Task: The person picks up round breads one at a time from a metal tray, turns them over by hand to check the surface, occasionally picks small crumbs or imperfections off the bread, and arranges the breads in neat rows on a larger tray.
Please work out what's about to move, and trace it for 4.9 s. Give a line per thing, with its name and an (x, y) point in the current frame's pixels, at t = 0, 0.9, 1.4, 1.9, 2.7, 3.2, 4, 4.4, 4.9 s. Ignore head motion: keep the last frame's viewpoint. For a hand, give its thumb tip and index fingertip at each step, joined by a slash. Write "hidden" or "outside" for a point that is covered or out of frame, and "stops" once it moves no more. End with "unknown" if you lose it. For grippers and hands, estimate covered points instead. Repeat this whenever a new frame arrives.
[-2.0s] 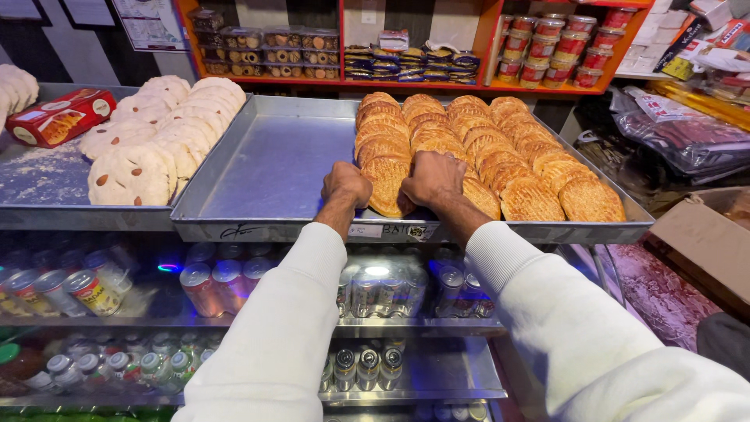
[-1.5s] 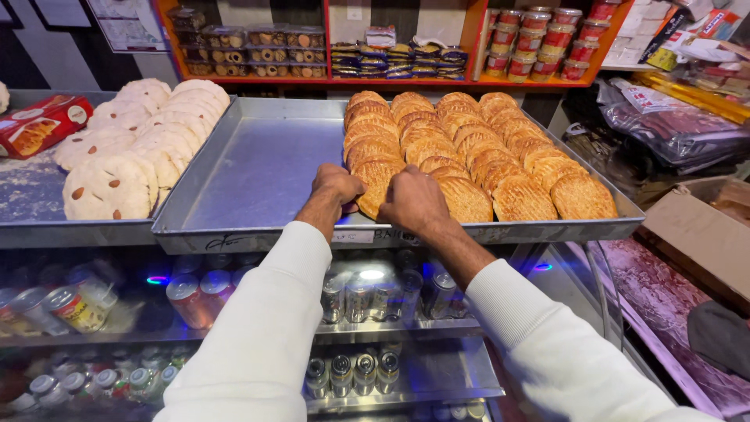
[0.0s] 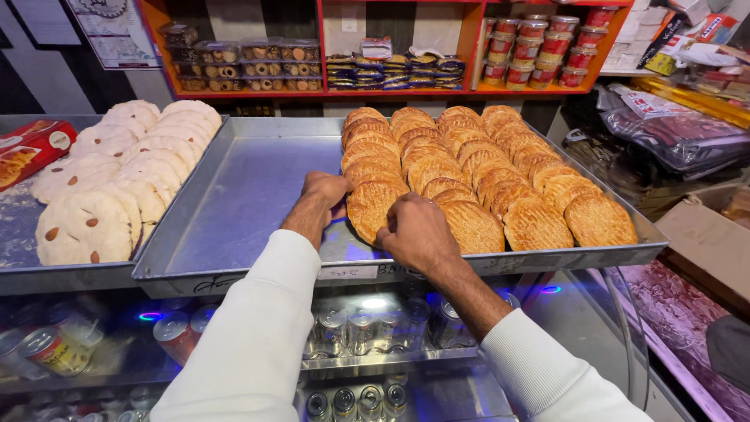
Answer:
left hand: (355, 182)/(348, 186) (353, 177)/(355, 174) (352, 171)/(336, 156) (372, 156)/(354, 157) (356, 130)/(358, 150) (373, 174)/(347, 160) (337, 191)/(323, 178) (341, 185)/(346, 177) (353, 230)/(360, 216)
right hand: (384, 232)/(393, 234) (379, 232)/(390, 235) (378, 235)/(390, 237) (376, 234)/(392, 238) (376, 232)/(391, 236) (374, 231)/(387, 237) (375, 227)/(385, 229) (393, 200)/(396, 195) (414, 239)/(417, 227)

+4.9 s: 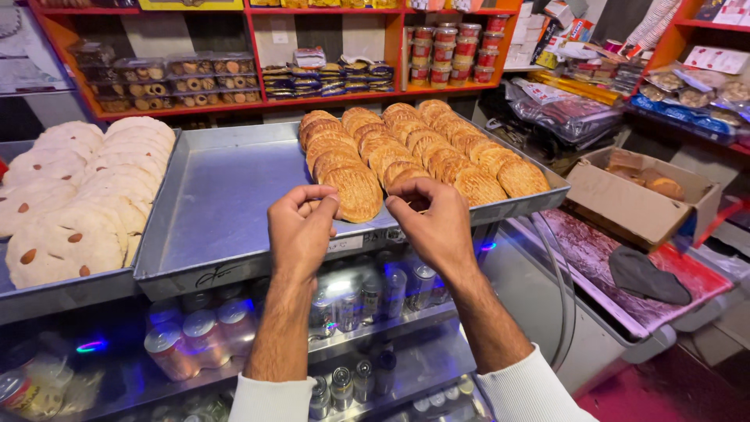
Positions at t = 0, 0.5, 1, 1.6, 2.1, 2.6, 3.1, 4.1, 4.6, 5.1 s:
left hand: (334, 202)/(337, 191) (362, 226)/(371, 227) (475, 289)/(467, 302) outside outside unknown
right hand: (388, 199)/(387, 191) (431, 245)/(432, 246) (523, 319)/(539, 298) outside outside unknown

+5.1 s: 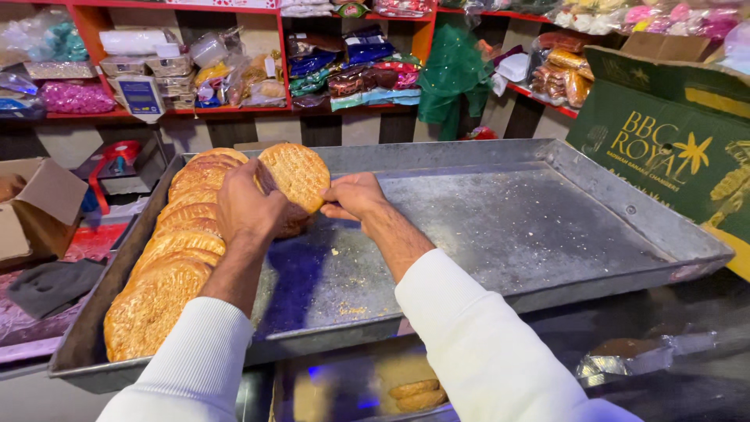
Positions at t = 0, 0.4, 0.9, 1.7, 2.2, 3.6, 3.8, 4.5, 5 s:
round golden sesame bread: (293, 178) (285, 153) (277, 140) (295, 160) (294, 160) (297, 176) (295, 174) (289, 208) (260, 271)
left hand: (268, 199)/(260, 161) (268, 174)/(232, 135) (274, 170)/(234, 137) (291, 174)/(270, 153) (287, 172)/(261, 153) (276, 181)/(252, 157) (272, 176)/(248, 154) (259, 225)/(215, 178) (237, 315)/(179, 242)
right hand: (322, 193)/(326, 190) (317, 168)/(320, 168) (304, 168)/(313, 167) (313, 157)/(322, 147) (312, 160)/(320, 149) (324, 169)/(334, 157) (323, 169)/(333, 152) (335, 209)/(343, 175) (320, 276)/(321, 226)

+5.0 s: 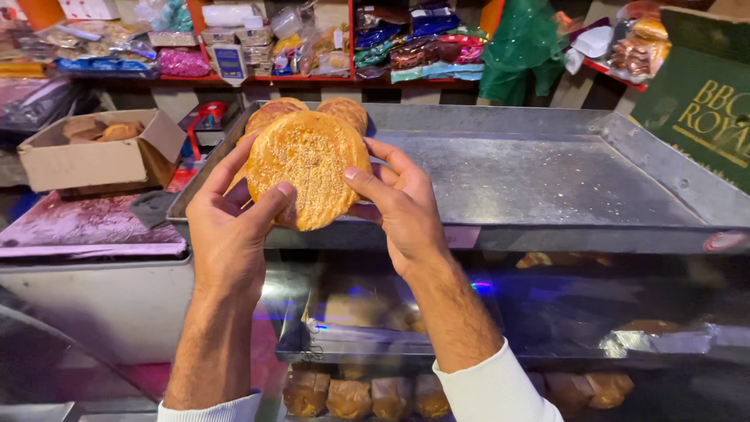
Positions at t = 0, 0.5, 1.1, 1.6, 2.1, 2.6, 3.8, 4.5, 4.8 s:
round golden sesame bread: (308, 169) (203, 199) outside outside outside hidden outside outside outside
left hand: (289, 188)/(257, 138) (183, 232)/(136, 191) outside outside unknown
right hand: (348, 171)/(356, 144) (246, 200)/(254, 159) outside outside outside outside outside outside unknown

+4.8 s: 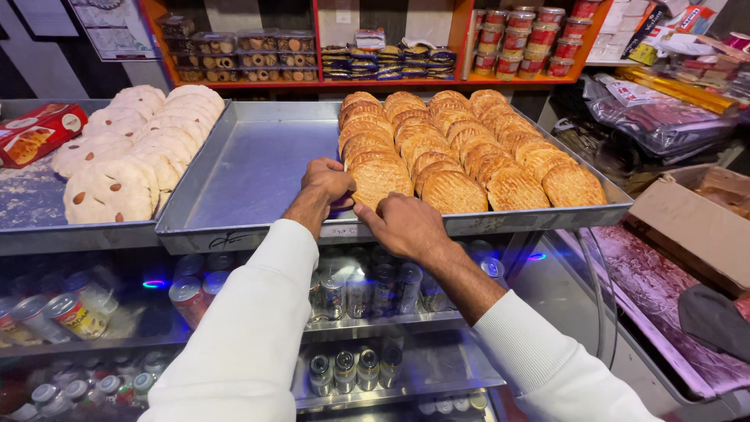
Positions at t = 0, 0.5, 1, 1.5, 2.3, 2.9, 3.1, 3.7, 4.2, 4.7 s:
left hand: (356, 189)/(344, 171) (355, 165)/(349, 161) (354, 163)/(341, 155) (352, 160)/(336, 153) (378, 151)/(336, 129) (369, 147)/(347, 129) (367, 146)/(343, 128) (367, 126)/(338, 126) (356, 115)/(331, 128) (371, 154)/(348, 154)
right hand: (361, 205)/(380, 226) (360, 211)/(381, 224) (358, 209)/(381, 219) (355, 207)/(379, 218) (350, 217)/(382, 210) (348, 218)/(381, 205) stops

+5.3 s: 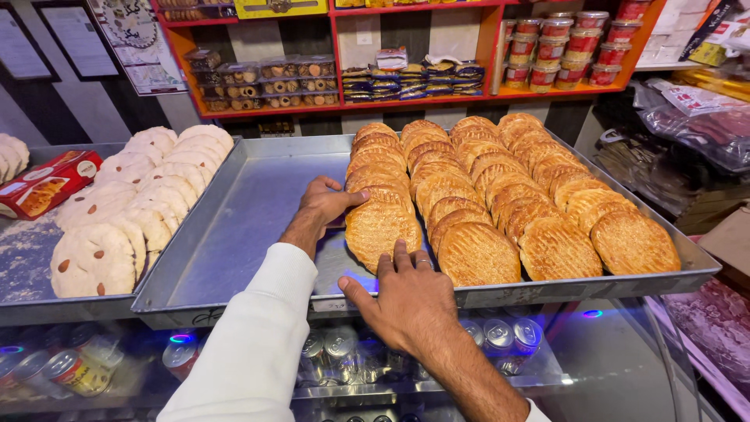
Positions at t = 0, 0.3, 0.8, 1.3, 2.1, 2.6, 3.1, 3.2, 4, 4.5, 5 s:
left hand: (369, 195)/(340, 190) (376, 195)/(356, 197) (371, 193)/(356, 196) (355, 153)/(340, 167) (380, 189)/(342, 176) (365, 195)/(347, 194) (387, 198)/(365, 184) (378, 204)/(363, 188) (371, 159)/(366, 179) (362, 171)/(371, 192) (357, 159)/(363, 185)
right hand: (343, 282)/(387, 255) (344, 281)/(389, 253) (343, 281)/(388, 254) (341, 280)/(389, 253) (341, 271)/(389, 253) (341, 274)/(390, 257) (341, 272)/(392, 256) (345, 275)/(388, 256) (352, 294)/(393, 268) (370, 261)/(389, 261) (408, 280)/(413, 200)

